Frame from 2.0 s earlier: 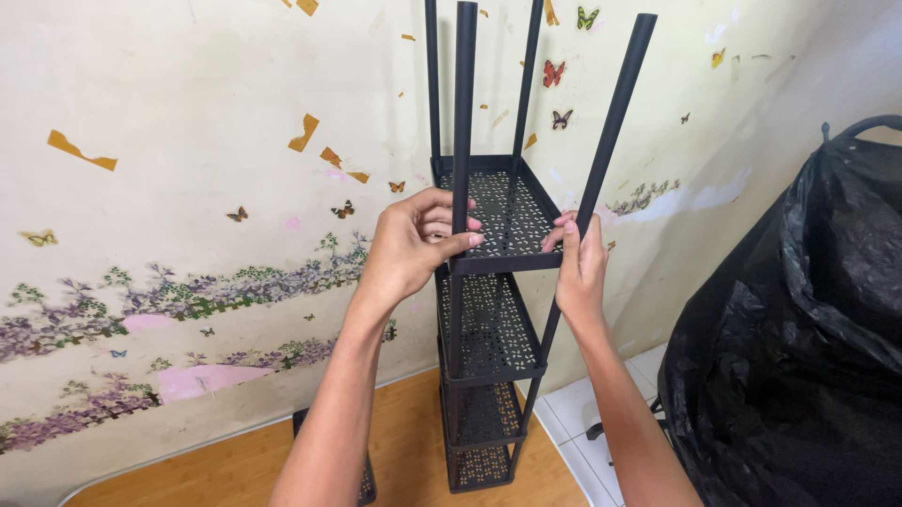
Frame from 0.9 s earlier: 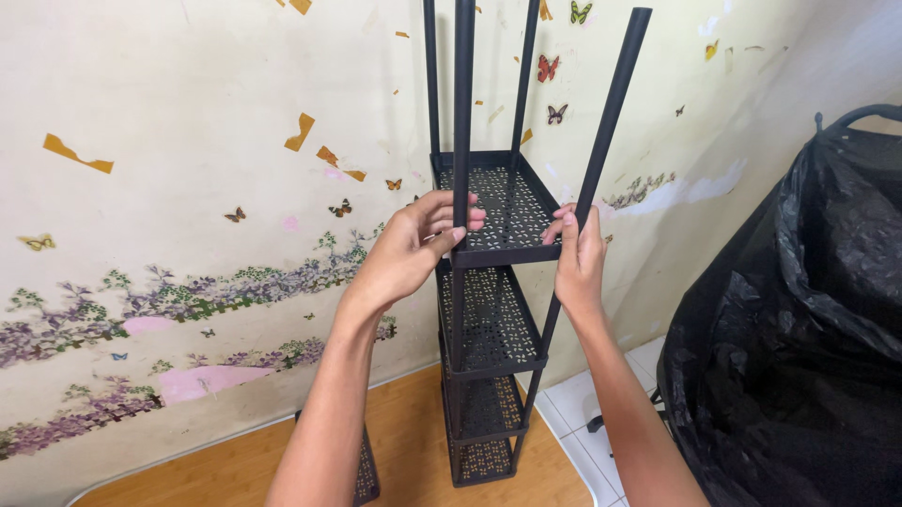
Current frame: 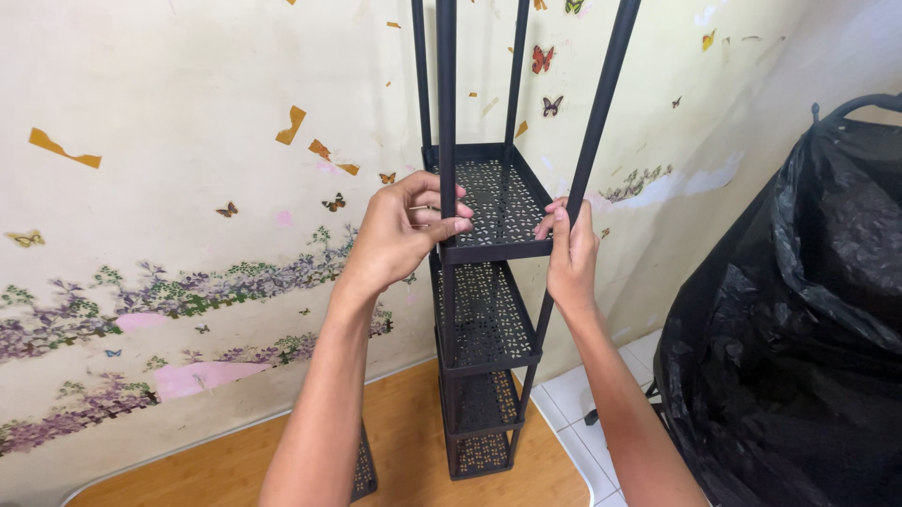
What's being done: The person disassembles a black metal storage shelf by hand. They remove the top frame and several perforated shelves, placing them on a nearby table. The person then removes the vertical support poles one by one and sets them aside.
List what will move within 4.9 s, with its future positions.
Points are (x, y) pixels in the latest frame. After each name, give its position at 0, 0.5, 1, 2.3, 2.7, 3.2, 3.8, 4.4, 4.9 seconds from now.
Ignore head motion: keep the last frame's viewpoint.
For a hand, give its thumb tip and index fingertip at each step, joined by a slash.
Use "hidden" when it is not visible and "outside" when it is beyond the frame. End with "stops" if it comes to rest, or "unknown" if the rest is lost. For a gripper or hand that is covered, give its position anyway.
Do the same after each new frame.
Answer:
black support pole: (447, 110) (448, 113) (448, 110) (449, 112) (441, 112) (395, 110) (468, 169) (484, 177) (430, 169)
left hand: (462, 222)/(461, 193) (457, 231)/(471, 196) (464, 233)/(456, 204) (454, 230)/(453, 199) (462, 227)/(448, 195) (428, 205)/(441, 186) (457, 243)/(441, 246) (459, 243)/(441, 252) (418, 248)/(411, 247)
right hand: (561, 208)/(550, 209) (561, 208)/(550, 210) (561, 207)/(550, 209) (561, 207)/(551, 210) (561, 207)/(550, 208) (560, 208)/(549, 209) (559, 207)/(550, 210) (559, 207)/(548, 210) (550, 214)/(582, 193)

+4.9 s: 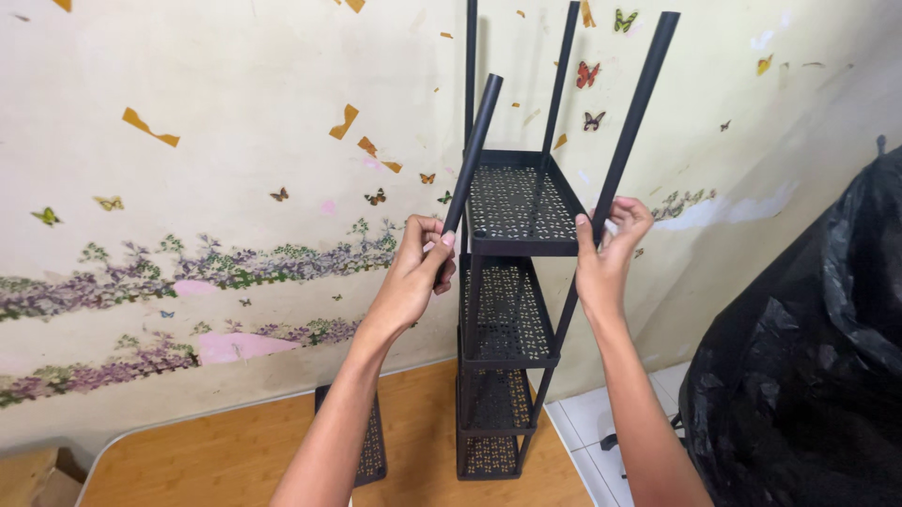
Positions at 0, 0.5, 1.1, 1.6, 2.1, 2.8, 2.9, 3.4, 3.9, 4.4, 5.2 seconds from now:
black support pole: (469, 163) (439, 229) (356, 280) (309, 276) (284, 288) (323, 359) (326, 373) (338, 430) (363, 437) (358, 434) (319, 436)
left hand: (451, 238)/(444, 237) (388, 254)/(393, 236) (269, 290)/(277, 278) (248, 270)/(250, 257) (224, 267)/(245, 250) (272, 360)/(283, 357) (277, 374)/(287, 372) (322, 413)/(330, 408) (362, 457)/(358, 442) (336, 467)/(324, 449) (332, 474)/(327, 452)
right hand: (581, 216)/(615, 198) (504, 238)/(501, 230) (403, 288)/(377, 262) (384, 273)/(368, 254) (360, 312)/(348, 288) (371, 358)/(369, 347) (371, 370)/(370, 360) (378, 444)/(379, 433) (378, 459)/(383, 447) (373, 455)/(382, 447) (337, 460)/(340, 450)

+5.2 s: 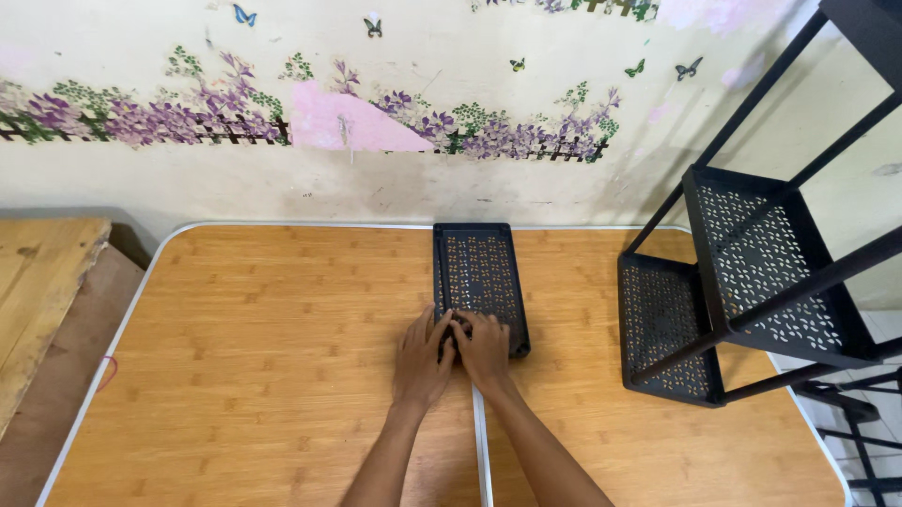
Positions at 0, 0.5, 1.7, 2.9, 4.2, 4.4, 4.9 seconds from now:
black tiered shelf rack: (825, 162) (825, 162) outside (858, 116) outside outside outside
black support pole: (444, 284) (442, 282) (422, 293) stops
left hand: (450, 340)/(445, 309) (452, 338)/(448, 309) outside outside unknown
right hand: (454, 324)/(457, 312) (478, 328)/(478, 307) outside outside unknown

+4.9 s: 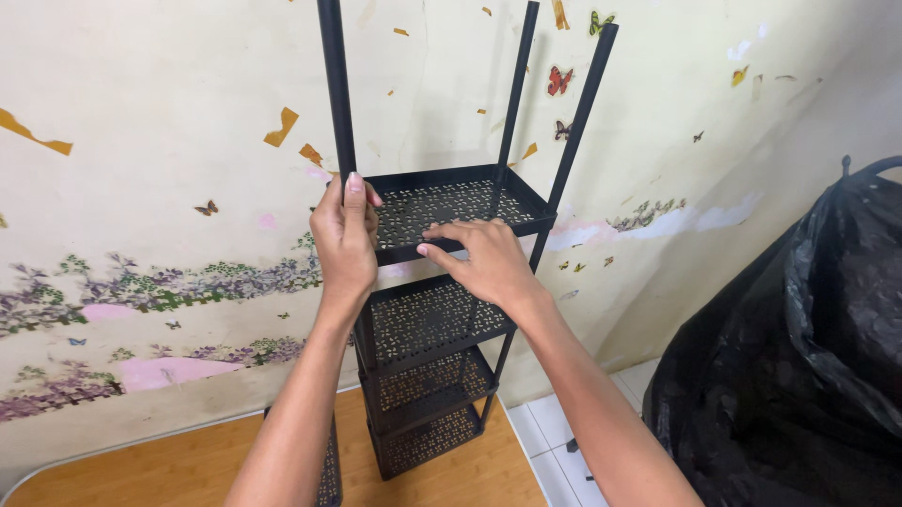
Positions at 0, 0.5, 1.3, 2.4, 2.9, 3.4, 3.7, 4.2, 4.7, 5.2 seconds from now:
black tiered shelf rack: (431, 318) (421, 311) (453, 311) (429, 316) stops
black support pole: (341, 113) (336, 111) (340, 110) (318, 112) (307, 108) stops
left hand: (351, 178)/(374, 209) (342, 174)/(368, 203) (357, 170)/(381, 196) (311, 116)/(340, 169) (314, 112)/(335, 162) (317, 140)/(344, 128) (337, 181)/(339, 148) (350, 193)/(348, 168) (348, 205)/(336, 174) (337, 213)/(329, 170)
right hand: (421, 252)/(429, 237) (420, 249)/(428, 234) (428, 245)/(433, 231) (432, 241)/(443, 224) stops

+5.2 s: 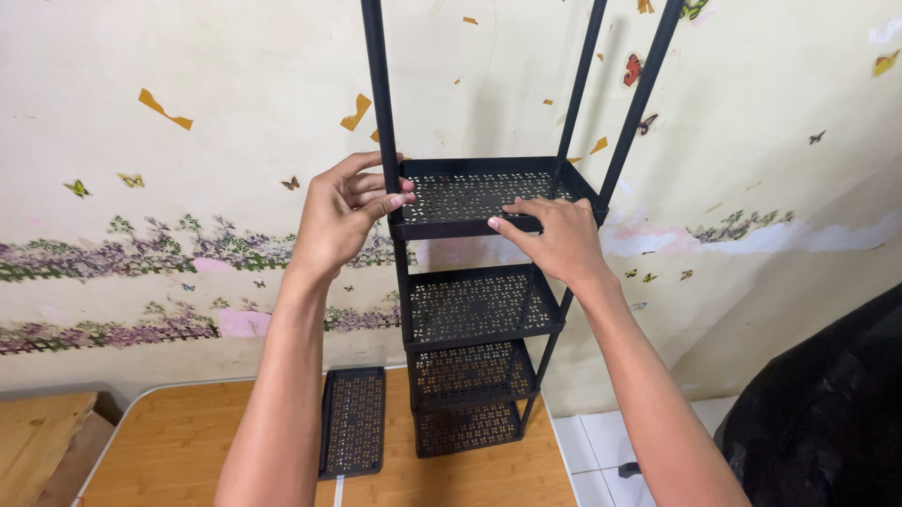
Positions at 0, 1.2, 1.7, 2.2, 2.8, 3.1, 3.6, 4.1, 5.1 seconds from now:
black support pole: (383, 99) (381, 98) (389, 104) (386, 102) (383, 103) (382, 105) (386, 110) (386, 114) (391, 118)
left hand: (398, 197)/(396, 157) (397, 211)/(398, 186) (400, 186)/(405, 171) (400, 184)/(412, 166) (408, 188)/(398, 173) (393, 192)/(402, 167) (404, 195)/(394, 172) (395, 183)/(406, 168) (411, 204)/(401, 181)

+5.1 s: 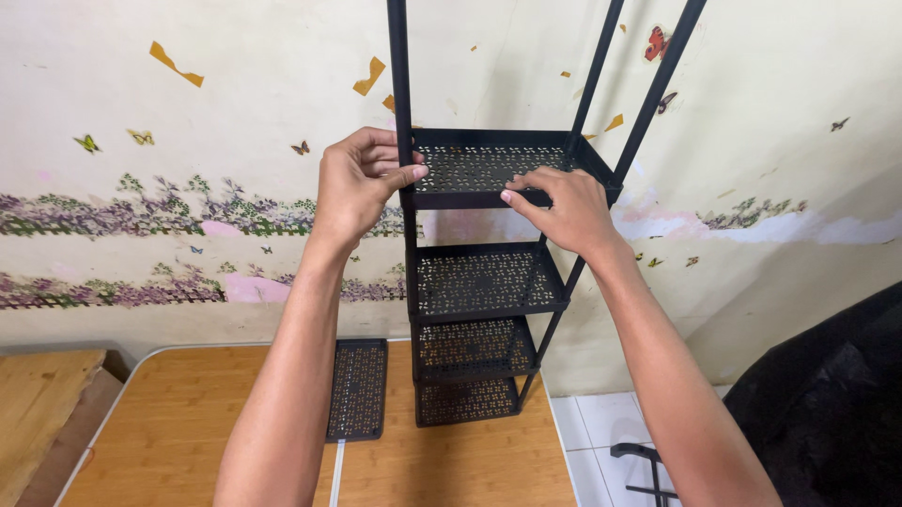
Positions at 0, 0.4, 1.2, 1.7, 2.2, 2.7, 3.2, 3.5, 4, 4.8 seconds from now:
left hand: (419, 170)/(410, 146) (412, 173)/(414, 142) (406, 172)/(411, 142) (412, 171)/(400, 142) (404, 166)/(411, 139) (414, 168)/(402, 143) (411, 145)/(420, 131) (418, 151)/(407, 143) (383, 79)/(431, 93) (371, 85)/(418, 94)

